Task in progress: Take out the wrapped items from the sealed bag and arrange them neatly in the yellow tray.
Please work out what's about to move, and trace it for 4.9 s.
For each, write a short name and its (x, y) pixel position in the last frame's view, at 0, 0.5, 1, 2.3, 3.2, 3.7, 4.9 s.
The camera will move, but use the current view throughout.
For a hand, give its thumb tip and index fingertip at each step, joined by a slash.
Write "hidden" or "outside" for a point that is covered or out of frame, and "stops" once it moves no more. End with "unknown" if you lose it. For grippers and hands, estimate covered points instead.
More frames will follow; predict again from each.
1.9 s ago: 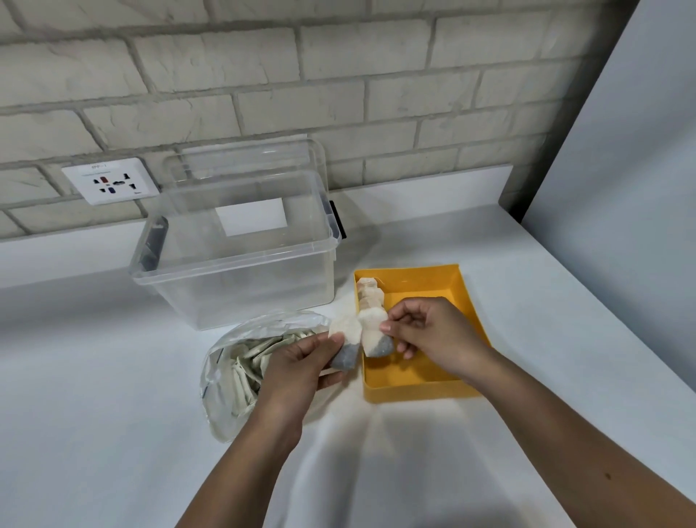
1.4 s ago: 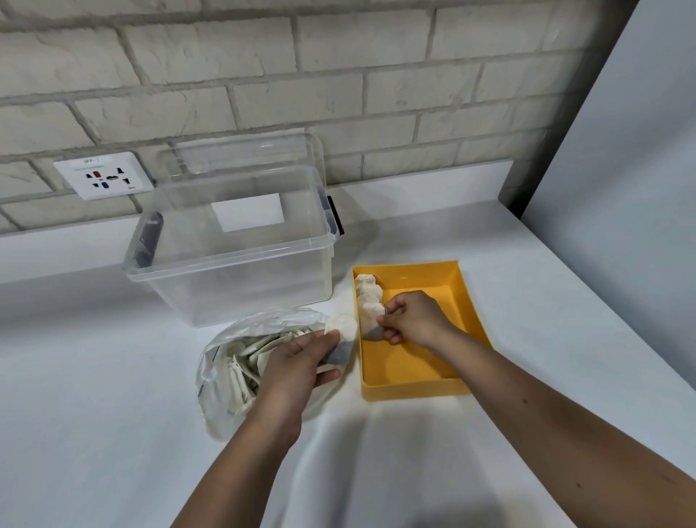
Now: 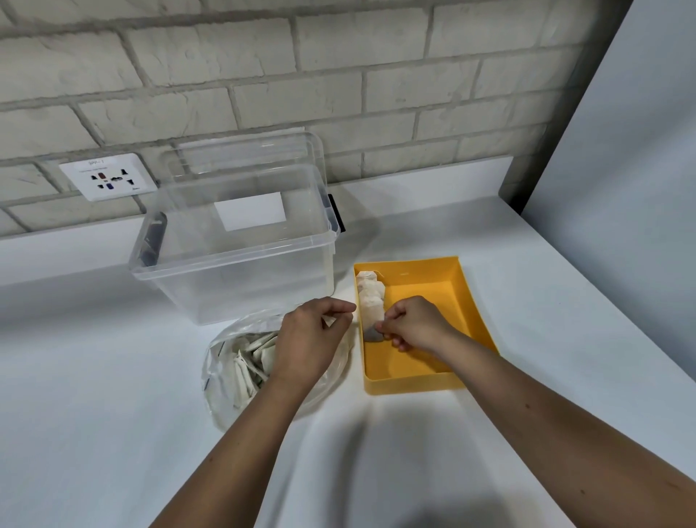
white tea bag: hidden hidden hidden (224, 346) (261, 355) (229, 347) (249, 350)
left hand: (347, 312)/(355, 305) (291, 288)/(295, 279) (281, 381)/(274, 383) (230, 350)/(236, 352) (261, 362)/(263, 349) (225, 349)/(230, 348) (242, 352)/(244, 354)
right hand: (376, 324)/(384, 329) (361, 305)/(371, 291) (301, 364)/(304, 352) (293, 366)/(295, 356) (273, 329)/(276, 321) (289, 368)/(292, 364) (286, 382)/(272, 383)

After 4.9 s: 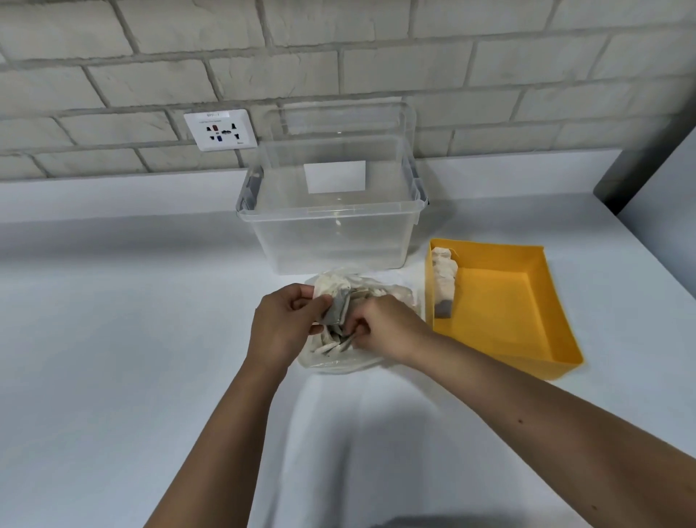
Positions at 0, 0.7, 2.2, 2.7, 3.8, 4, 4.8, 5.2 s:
white tea bag: (331, 296) (379, 281) (429, 292) hidden hidden hidden hidden (413, 303)
white tea bag: hidden hidden hidden hidden (406, 286) (419, 305) (433, 304) (476, 288)
white tea bag: hidden hidden hidden (440, 301) (465, 307) (446, 325) (452, 322) (456, 321)
white tea bag: hidden (435, 297) hidden hidden (451, 301) (451, 301) hidden hidden
left hand: (325, 297)/(325, 299) (373, 282)/(374, 284) (422, 293)/(423, 294) (444, 312)/(451, 305) (398, 289)/(404, 293) (412, 308)/(420, 308) (422, 302)/(429, 303) (408, 301)/(417, 305)
right hand: (357, 334)/(343, 332) (441, 290)/(442, 287) (445, 284)/(447, 286) (447, 304)/(450, 280) (476, 298)/(481, 293) (452, 317)/(458, 312) (439, 296)/(448, 293) (482, 283)/(488, 284)

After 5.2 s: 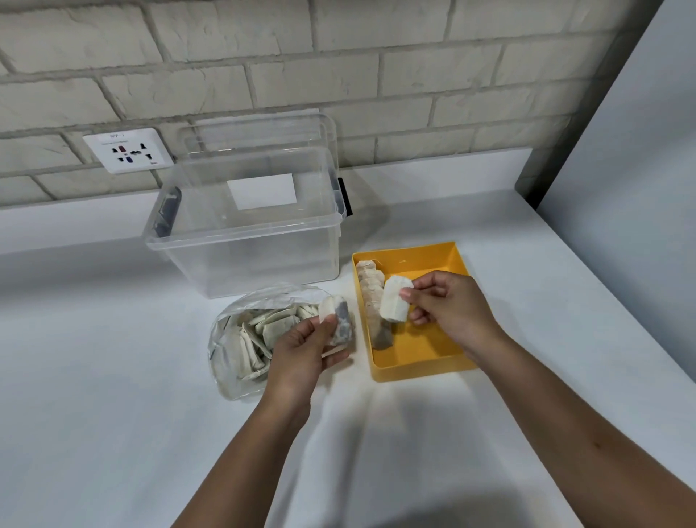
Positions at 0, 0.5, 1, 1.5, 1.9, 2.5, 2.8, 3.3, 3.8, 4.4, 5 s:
white tea bag: (336, 320) (349, 330) (355, 325) (389, 332) (383, 339) (364, 347) stops
white tea bag: (396, 298) (380, 333) (381, 334) hidden hidden hidden hidden hidden hidden hidden hidden
white tea bag: hidden hidden hidden hidden hidden hidden hidden (278, 330) (235, 338) (243, 325) (261, 325)
left hand: (332, 318)/(343, 320) (344, 327)/(353, 332) (351, 321)/(360, 326) (356, 334)/(359, 323) (369, 346)/(368, 329) (266, 310)/(270, 311) (280, 354)/(279, 332) (276, 327)/(278, 329) (269, 332)/(264, 303) (235, 327)/(240, 319) (252, 317)/(268, 322)
right hand: (403, 292)/(410, 293) (382, 328)/(391, 322) (377, 308)/(380, 304) (393, 323)/(396, 322) (383, 335)/(391, 330) (335, 313)/(341, 311) (304, 339)/(303, 332) (293, 333)/(294, 311) (273, 313)/(271, 310) (305, 324)/(293, 314) (271, 349)/(268, 337)

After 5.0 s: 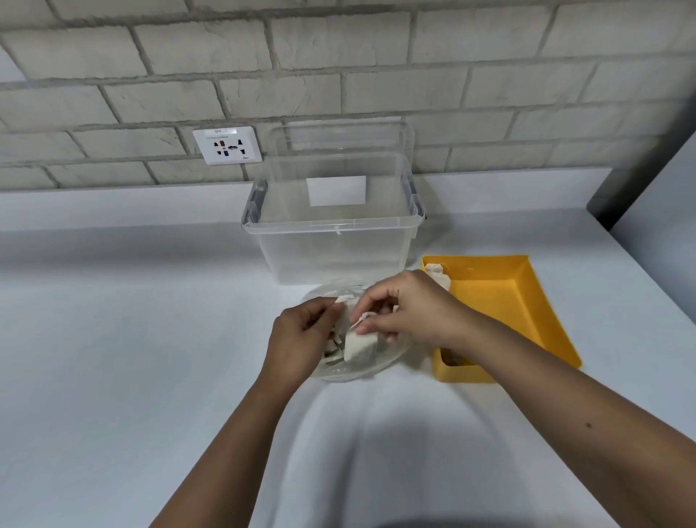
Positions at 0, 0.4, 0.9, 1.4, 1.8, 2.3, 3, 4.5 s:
white tea bag: (344, 311) (349, 316) (315, 312) (314, 308) (340, 316) (338, 318) (297, 295) hidden
white tea bag: (361, 341) (352, 313) hidden hidden hidden hidden hidden hidden
white tea bag: hidden hidden hidden (361, 320) (355, 322) (344, 321) hidden (436, 327)
left hand: (337, 302)/(350, 309) (346, 308)/(355, 312) (307, 297)/(313, 304) (304, 295)/(312, 299) (335, 300)/(349, 309) (334, 314)/(339, 305) (286, 291)/(295, 287) (430, 317)/(433, 319)
right hand: (357, 333)/(355, 322) (348, 315)/(352, 288) (367, 322)/(357, 312) (365, 314)/(366, 312) (349, 312)/(343, 290) (344, 300)/(341, 275) (353, 319)/(364, 321) (441, 318)/(454, 314)

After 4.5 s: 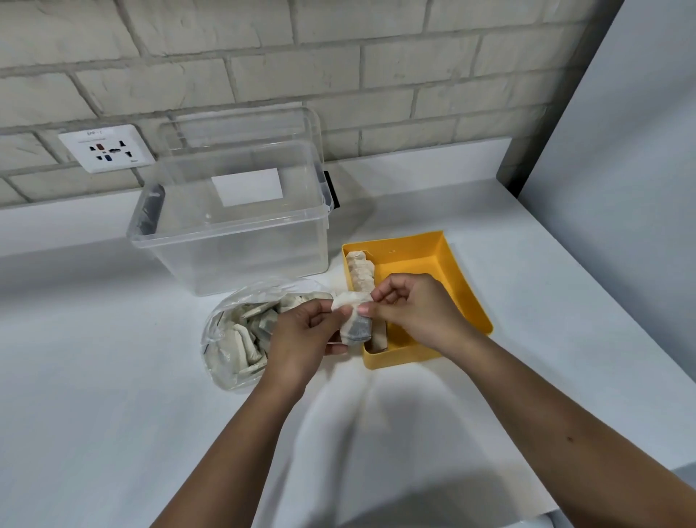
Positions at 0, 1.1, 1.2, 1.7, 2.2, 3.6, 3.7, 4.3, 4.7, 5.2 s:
white tea bag: hidden hidden hidden hidden (337, 318) (382, 265) stops
white tea bag: hidden (332, 313) (336, 315) (357, 314) (377, 336) stops
white tea bag: (353, 317) (376, 338) (376, 337) (381, 335) hidden hidden hidden hidden hidden hidden
left hand: (346, 308)/(351, 309) (326, 304)/(330, 308) (328, 305)/(331, 310) (351, 304)/(349, 308) (334, 307)/(335, 313) (352, 283)/(349, 277) (351, 282)/(350, 276) (242, 303)/(247, 293) (256, 351)/(260, 328) (260, 324)/(255, 313)
right hand: (356, 308)/(370, 301) (370, 339)/(380, 328) (370, 339)/(379, 326) (366, 302)/(374, 300) (378, 334)/(384, 331) (384, 261)/(390, 264) (383, 261)/(392, 261) (289, 319)/(284, 313) (276, 335)/(287, 320) (266, 304)/(268, 304)

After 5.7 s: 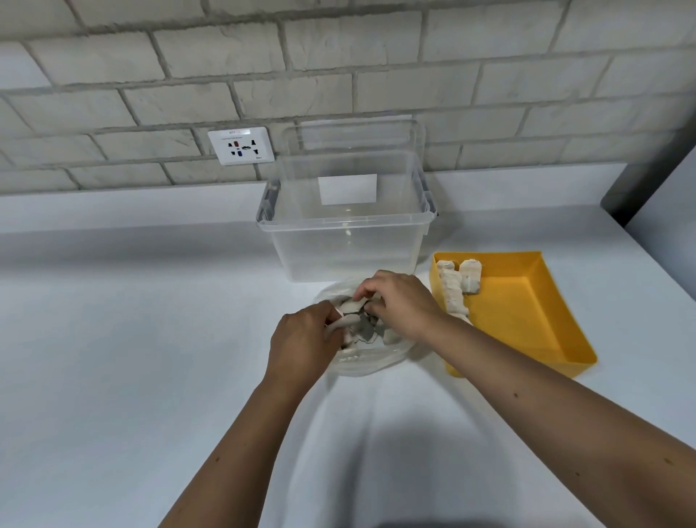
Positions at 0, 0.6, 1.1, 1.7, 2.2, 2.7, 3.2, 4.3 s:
white tea bag: (343, 322) (330, 315) (356, 321) (353, 317) (346, 313) (313, 306) (334, 306) (370, 337)
white tea bag: hidden hidden hidden hidden hidden (346, 331) (380, 298) (376, 305)
left hand: (336, 329)/(336, 329) (321, 312)/(334, 316) (347, 313)/(361, 318) (347, 309)/(361, 309) (345, 308)/(351, 306) (311, 299)/(318, 298) (328, 299)/(339, 299) (357, 307)/(376, 323)
right hand: (365, 304)/(353, 298) (374, 297)/(376, 295) (377, 336)/(370, 323) (376, 327)/(379, 322) (358, 286)/(361, 286) (344, 330)/(353, 328) (392, 300)/(390, 301) (380, 307)/(378, 306)

